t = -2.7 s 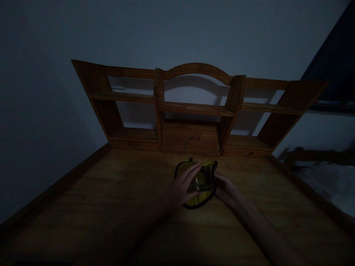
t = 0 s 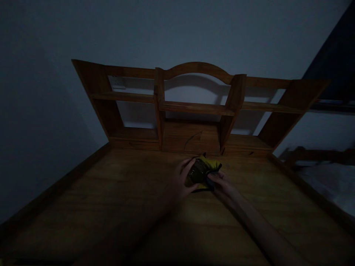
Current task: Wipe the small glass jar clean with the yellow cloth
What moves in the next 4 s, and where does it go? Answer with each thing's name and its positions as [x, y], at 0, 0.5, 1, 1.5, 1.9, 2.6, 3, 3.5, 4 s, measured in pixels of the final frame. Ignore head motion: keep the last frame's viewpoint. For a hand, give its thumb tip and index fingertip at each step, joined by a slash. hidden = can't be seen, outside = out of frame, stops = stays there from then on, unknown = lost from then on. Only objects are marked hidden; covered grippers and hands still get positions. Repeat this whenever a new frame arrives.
small glass jar: [196, 172] [199, 175] [195, 174] [196, 175] [199, 177] [199, 179] [202, 178] [198, 174] [193, 169]
yellow cloth with black trim: [207, 172] [202, 183] [201, 186] [200, 189] [198, 189] [193, 200] [195, 194] [201, 189] [201, 185]
left hand: [198, 182]/[195, 160] [204, 192]/[195, 164] [198, 184]/[194, 160] [202, 190]/[193, 161] [204, 194]/[197, 162] [204, 196]/[198, 165] [205, 196]/[199, 165] [203, 190]/[194, 162] [198, 181]/[187, 157]
right hand: [208, 176]/[207, 168] [211, 176]/[206, 170] [208, 171]/[203, 172] [210, 173]/[205, 169] [211, 173]/[205, 170] [209, 172]/[203, 175] [212, 172]/[206, 170] [210, 170]/[205, 168] [209, 170]/[203, 168]

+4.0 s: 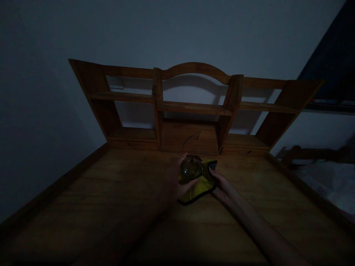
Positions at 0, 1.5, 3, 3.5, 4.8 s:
small glass jar: [192, 168] [202, 179] [191, 172] [195, 181] [194, 177]
yellow cloth with black trim: [200, 184] [193, 188] [210, 169] [201, 176] [201, 179]
left hand: [197, 180]/[186, 156] [205, 195]/[200, 166] [197, 182]/[188, 161] [201, 194]/[196, 168] [199, 189]/[195, 166]
right hand: [207, 169]/[201, 167] [212, 165]/[200, 167] [218, 164]/[212, 160] [202, 180]/[199, 174] [206, 171]/[204, 168]

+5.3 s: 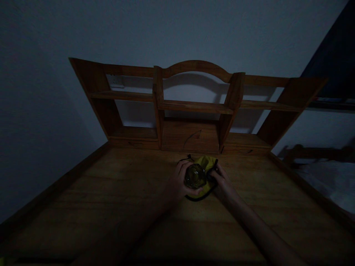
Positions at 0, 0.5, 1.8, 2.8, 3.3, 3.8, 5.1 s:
small glass jar: [195, 177] [195, 178] [192, 170] [199, 178] [201, 181] [202, 182] [193, 178]
yellow cloth with black trim: [201, 176] [201, 175] [207, 170] [200, 176] [197, 191] [198, 192] [200, 175]
left hand: [200, 189]/[194, 165] [201, 191]/[195, 165] [200, 182]/[191, 158] [207, 197]/[202, 164] [207, 197]/[202, 166] [207, 198]/[203, 168] [201, 194]/[195, 166]

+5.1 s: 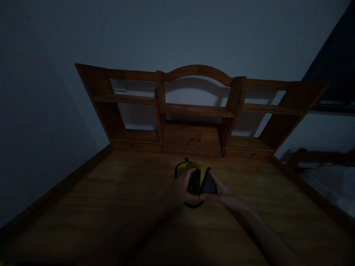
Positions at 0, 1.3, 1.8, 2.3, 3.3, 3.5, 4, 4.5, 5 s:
small glass jar: [194, 183] hidden hidden [195, 177] [193, 171] [195, 173] [193, 173] [195, 172] [198, 174]
right hand: [204, 196]/[203, 169] [202, 190]/[203, 169] [203, 187]/[203, 170] [201, 190]/[202, 170] [205, 182]/[203, 176] [204, 186]/[202, 177] [202, 186]/[200, 175] [207, 178]/[203, 169] [210, 174]/[205, 169]

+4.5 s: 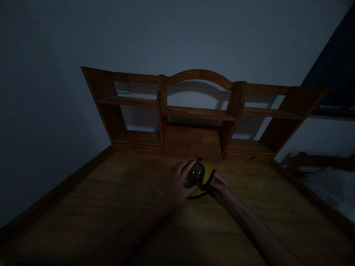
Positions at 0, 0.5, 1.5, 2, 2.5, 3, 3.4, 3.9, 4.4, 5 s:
small glass jar: [196, 174] [199, 176] [200, 184] [203, 183] [199, 180] [196, 177] [194, 177] [198, 181] [203, 183] [202, 180]
yellow cloth with black trim: [204, 180] [204, 185] [199, 202] [198, 193] [199, 191] [201, 187] [202, 187] [202, 195] [197, 192] [198, 189]
left hand: [198, 185]/[195, 162] [198, 187]/[195, 163] [205, 201]/[202, 169] [205, 198]/[204, 169] [205, 193]/[199, 166] [201, 189]/[198, 164] [199, 187]/[197, 163] [202, 194]/[198, 167] [203, 197]/[201, 167] [208, 193]/[200, 167]

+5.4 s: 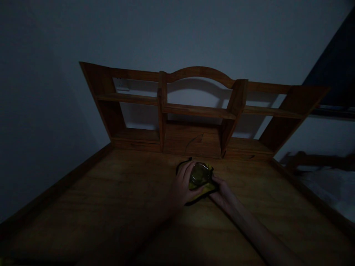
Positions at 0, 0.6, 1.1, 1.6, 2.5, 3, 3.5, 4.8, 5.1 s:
small glass jar: [199, 175] [200, 178] [199, 178] [197, 182] [200, 189] [200, 186] [197, 177] stops
yellow cloth with black trim: [200, 186] [199, 188] [203, 181] [204, 176] [205, 187] [204, 183] hidden [205, 180] [204, 179]
left hand: [203, 186]/[197, 163] [205, 192]/[199, 166] [204, 189]/[197, 163] [206, 195]/[200, 167] [208, 201]/[206, 175] [205, 196]/[205, 172] [202, 189]/[197, 165] [202, 194]/[199, 167] [202, 194]/[198, 167]
right hand: [208, 176]/[206, 171] [210, 172]/[202, 172] [211, 174]/[206, 167] [204, 182]/[202, 174] [202, 189]/[203, 178] [207, 182]/[204, 179] unknown

